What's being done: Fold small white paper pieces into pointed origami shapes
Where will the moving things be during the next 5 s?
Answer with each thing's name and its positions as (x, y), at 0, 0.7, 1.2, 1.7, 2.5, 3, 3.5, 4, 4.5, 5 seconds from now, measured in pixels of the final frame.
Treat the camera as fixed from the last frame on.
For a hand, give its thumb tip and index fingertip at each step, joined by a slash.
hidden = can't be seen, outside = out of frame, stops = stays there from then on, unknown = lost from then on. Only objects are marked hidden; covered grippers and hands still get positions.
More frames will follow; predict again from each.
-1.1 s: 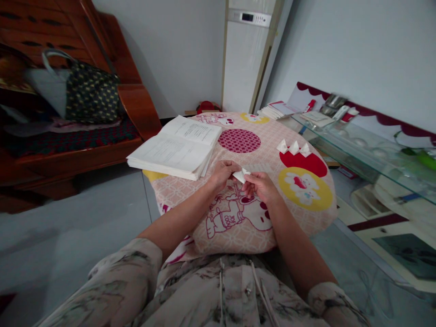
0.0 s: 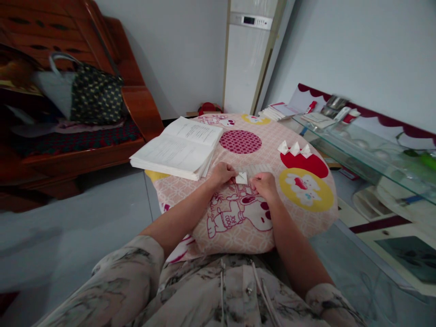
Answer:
left hand: (238, 175)/(235, 179) (235, 179)/(238, 181) (236, 185)/(238, 187) (237, 184)/(239, 187) (236, 184)/(243, 185) (235, 181)/(242, 180) (235, 182)/(242, 180) (234, 181)/(239, 178) (236, 172)/(239, 175) (240, 180)/(239, 179)
right hand: (252, 180)/(251, 183) (245, 182)/(241, 183) (241, 178)/(244, 179) (250, 177)/(245, 176) (251, 185)/(245, 189) (246, 187)/(239, 189) (252, 189)/(246, 193) (244, 182)/(241, 187) (245, 185)/(240, 189) (249, 180)/(245, 181)

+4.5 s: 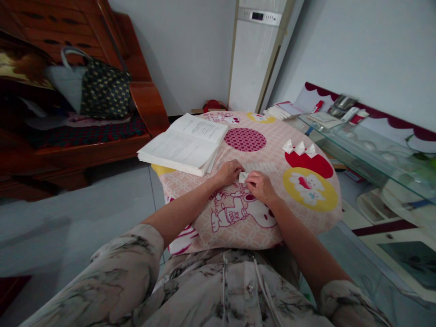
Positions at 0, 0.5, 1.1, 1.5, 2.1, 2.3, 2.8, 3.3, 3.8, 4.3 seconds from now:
small white folded paper: (243, 177) (244, 179) (255, 173) (257, 175) (256, 179) (253, 175) stops
left hand: (240, 169)/(243, 172) (244, 177)/(243, 176) (261, 174)/(252, 176) (261, 176)/(252, 180) (258, 174)/(253, 171) (254, 173)/(250, 170) (252, 182)/(256, 174) (254, 177)/(253, 175) (254, 171)/(251, 171) (255, 170)/(250, 171)
right hand: (248, 182)/(244, 186) (253, 177)/(248, 178) (259, 168)/(260, 176) (259, 169)/(260, 175) (257, 172)/(258, 177) (255, 172)/(256, 177) (256, 173)/(257, 174) (256, 174)/(254, 171) (256, 172)/(257, 172) (257, 171)/(259, 174)

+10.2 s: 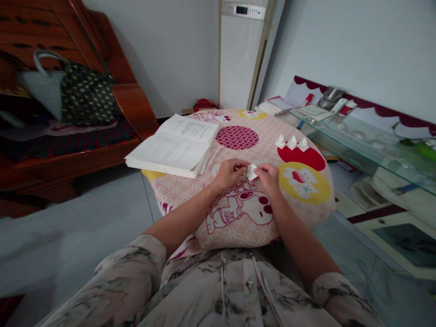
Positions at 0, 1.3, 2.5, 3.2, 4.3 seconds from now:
left hand: (245, 168)/(250, 165) (249, 174)/(252, 167) (253, 175)/(250, 177) (245, 165)/(241, 168) (246, 165)/(239, 169)

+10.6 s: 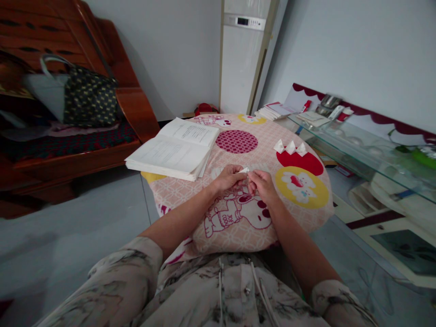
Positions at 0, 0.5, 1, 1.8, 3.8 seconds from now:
small white folded paper: (245, 171) (246, 175) (246, 172) (245, 172) (237, 157)
left hand: (251, 175)/(244, 180) (253, 182)/(245, 185) (250, 173)/(243, 181) (252, 174)/(245, 180) (235, 159)/(238, 163)
right hand: (248, 172)/(251, 182) (247, 173)/(249, 183) (248, 172)/(249, 182) (249, 172)/(251, 182) (226, 218)/(236, 231)

